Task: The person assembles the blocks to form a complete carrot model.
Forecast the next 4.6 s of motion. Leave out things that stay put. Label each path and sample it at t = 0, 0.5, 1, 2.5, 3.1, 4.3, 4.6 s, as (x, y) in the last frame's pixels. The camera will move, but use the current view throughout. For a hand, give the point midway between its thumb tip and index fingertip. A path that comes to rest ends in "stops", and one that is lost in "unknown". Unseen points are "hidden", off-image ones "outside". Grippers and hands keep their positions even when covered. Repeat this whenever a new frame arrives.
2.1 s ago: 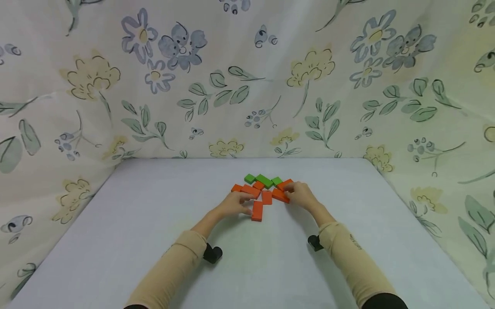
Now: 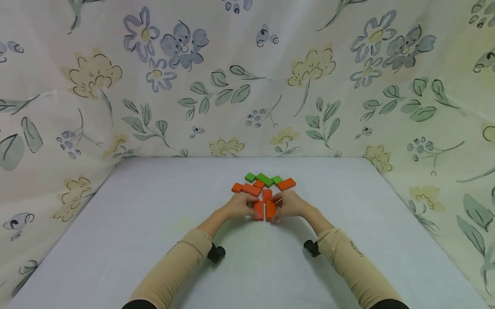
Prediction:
orange rectangular block: (287, 184) (287, 184) (287, 184) (289, 193) (280, 210) stops
right hand: (271, 212) (267, 212) (275, 199) (289, 195) (281, 211) (277, 201) (271, 189)

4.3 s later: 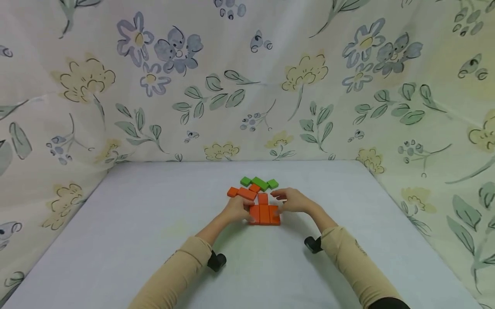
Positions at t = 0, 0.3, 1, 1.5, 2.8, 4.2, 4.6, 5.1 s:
small orange square block: (233, 192) (233, 192) (233, 192) (231, 193) (265, 219) (261, 230) stops
right hand: (272, 205) (266, 192) (233, 191) (232, 195) (266, 220) (261, 232) (261, 231) (265, 195)

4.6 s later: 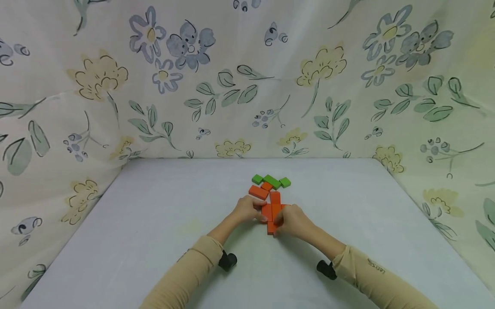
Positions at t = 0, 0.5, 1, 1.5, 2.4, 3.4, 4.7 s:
small orange square block: (266, 186) (266, 186) (266, 186) (266, 187) (278, 185) (288, 221) (283, 228)
right hand: (274, 231) (278, 194) (273, 187) (270, 186) (280, 186) (290, 223) (286, 229)

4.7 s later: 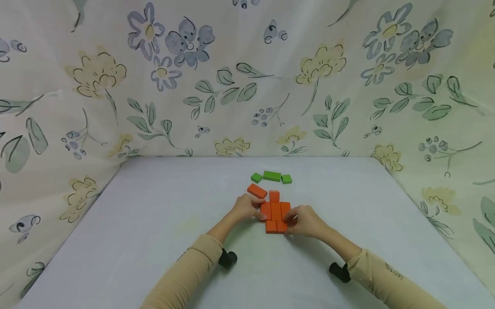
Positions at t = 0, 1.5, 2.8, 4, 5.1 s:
orange triangular block: (274, 196) (280, 196) (290, 198) (280, 229) (286, 196)
right hand: (285, 228) (281, 190) (293, 199) (281, 229) (264, 187)

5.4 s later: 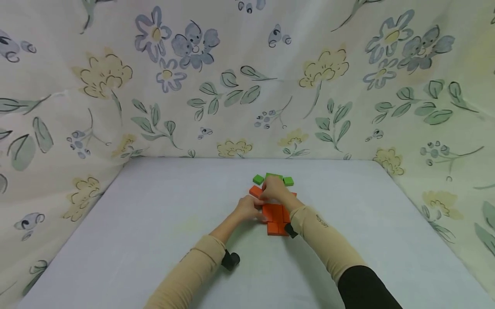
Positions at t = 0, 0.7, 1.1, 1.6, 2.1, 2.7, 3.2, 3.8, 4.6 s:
orange triangular block: (292, 195) (292, 195) (292, 195) (292, 195) (292, 195) (292, 195) (292, 195) (286, 196) (283, 227)
orange rectangular block: (258, 192) (277, 191) (278, 233) (278, 242) (278, 241) stops
right hand: (262, 196) (280, 193) (282, 234) (282, 246) (281, 246) (282, 243) (296, 193) (291, 195) (288, 226)

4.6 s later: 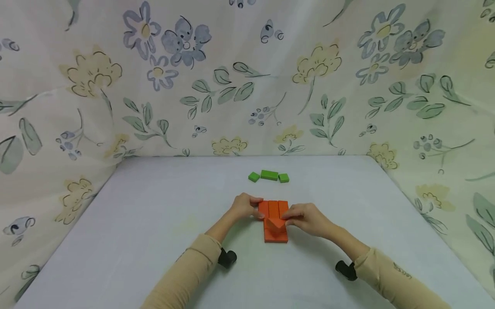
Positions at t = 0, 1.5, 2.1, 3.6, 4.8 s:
orange triangular block: (278, 224) (276, 245) stops
green rectangular block: (269, 175) (269, 175) (269, 175) (271, 177) (271, 194)
right hand: (284, 223) (283, 244) (282, 192) (278, 179) (277, 190)

